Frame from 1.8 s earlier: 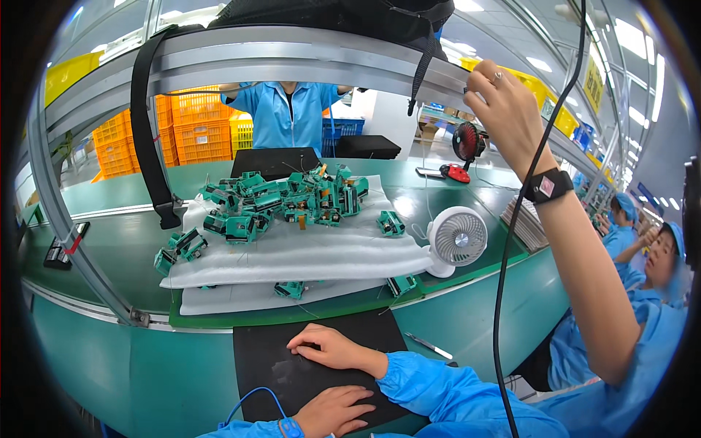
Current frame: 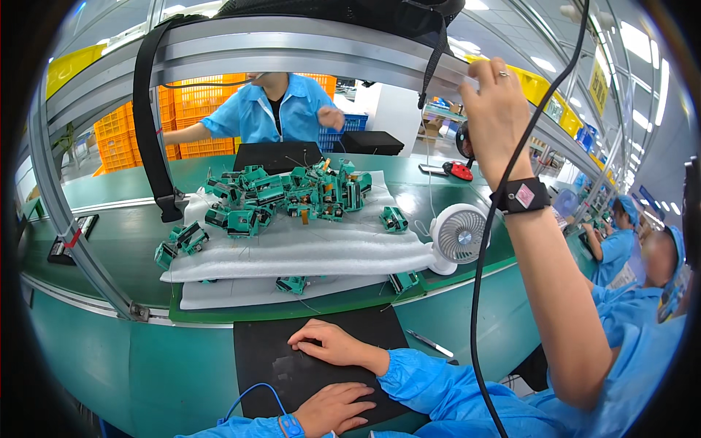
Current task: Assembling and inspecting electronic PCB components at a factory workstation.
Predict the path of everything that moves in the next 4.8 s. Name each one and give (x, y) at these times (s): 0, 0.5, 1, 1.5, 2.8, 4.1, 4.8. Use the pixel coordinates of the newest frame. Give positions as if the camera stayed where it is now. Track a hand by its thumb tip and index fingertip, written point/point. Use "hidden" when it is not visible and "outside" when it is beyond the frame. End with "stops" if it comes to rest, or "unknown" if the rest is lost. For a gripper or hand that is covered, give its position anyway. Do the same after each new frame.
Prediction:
right hand: (299, 347)/(290, 342) (299, 347)/(291, 342) (296, 348)/(289, 343) (296, 348)/(288, 345) (298, 349)/(289, 344) (306, 343)/(298, 339) (304, 332)/(297, 330)

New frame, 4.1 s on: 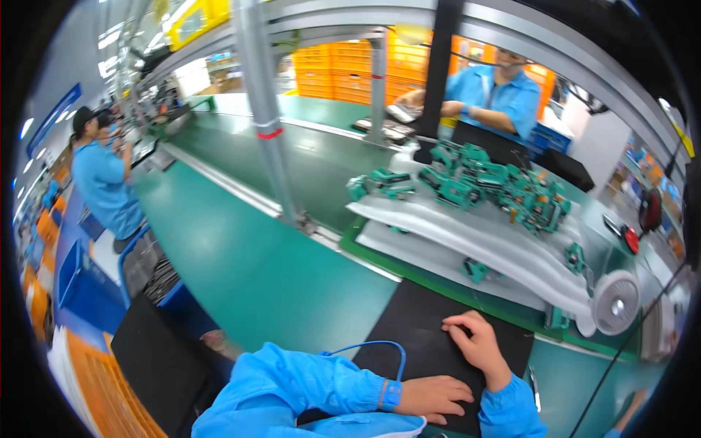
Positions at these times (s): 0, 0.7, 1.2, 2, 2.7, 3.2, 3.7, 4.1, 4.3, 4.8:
left hand: (440, 423)/(459, 412) (448, 417)/(465, 407) (455, 403)/(469, 389) (440, 415)/(449, 403) (431, 419)/(443, 407) (437, 420)/(452, 406) (471, 413)/(477, 405) stops
right hand: (451, 328)/(447, 321) (453, 318)/(449, 313) (453, 310)/(449, 304) (455, 311)/(451, 306) (445, 319)/(440, 313) (444, 320)/(439, 313) (446, 322)/(441, 314) (509, 237)/(508, 222) (514, 224)/(525, 185) (549, 239)/(556, 241)

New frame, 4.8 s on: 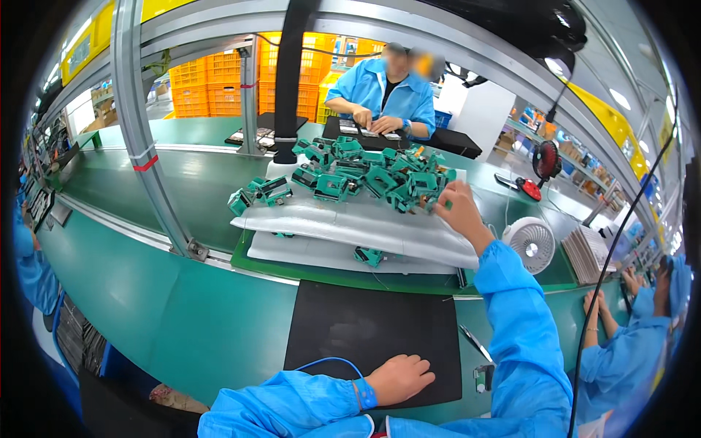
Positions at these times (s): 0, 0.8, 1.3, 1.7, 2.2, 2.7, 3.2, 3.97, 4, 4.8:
bunch of green PCB components: (260, 194) (260, 194) (260, 194) (260, 194) (260, 194) (260, 194) (260, 194) (257, 195) (259, 194) (299, 134)
green PCB component with orange ribbon: (432, 198) (425, 200) (443, 208) (444, 217) stops
left hand: (423, 385)/(426, 379) (422, 384)/(422, 379) (422, 383)/(423, 378) (419, 382)/(424, 376) (418, 383)/(424, 375) (418, 379)/(426, 372) (247, 198)/(230, 180) (264, 190)/(251, 188) (262, 189)/(249, 189) (286, 144)/(274, 136)
right hand: (436, 208)/(445, 208) (418, 213)/(416, 198) (438, 213)/(430, 206) (431, 260)/(426, 248) (376, 331)/(372, 325) (379, 335)/(373, 329) (376, 335)/(372, 330) (378, 336)/(374, 331) (378, 336)/(373, 331) (370, 330)/(365, 326)

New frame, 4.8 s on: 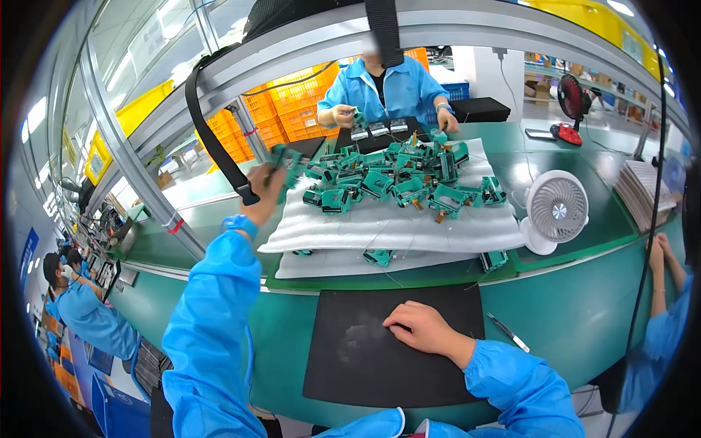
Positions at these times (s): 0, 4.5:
left hand: (284, 176)/(275, 172) outside

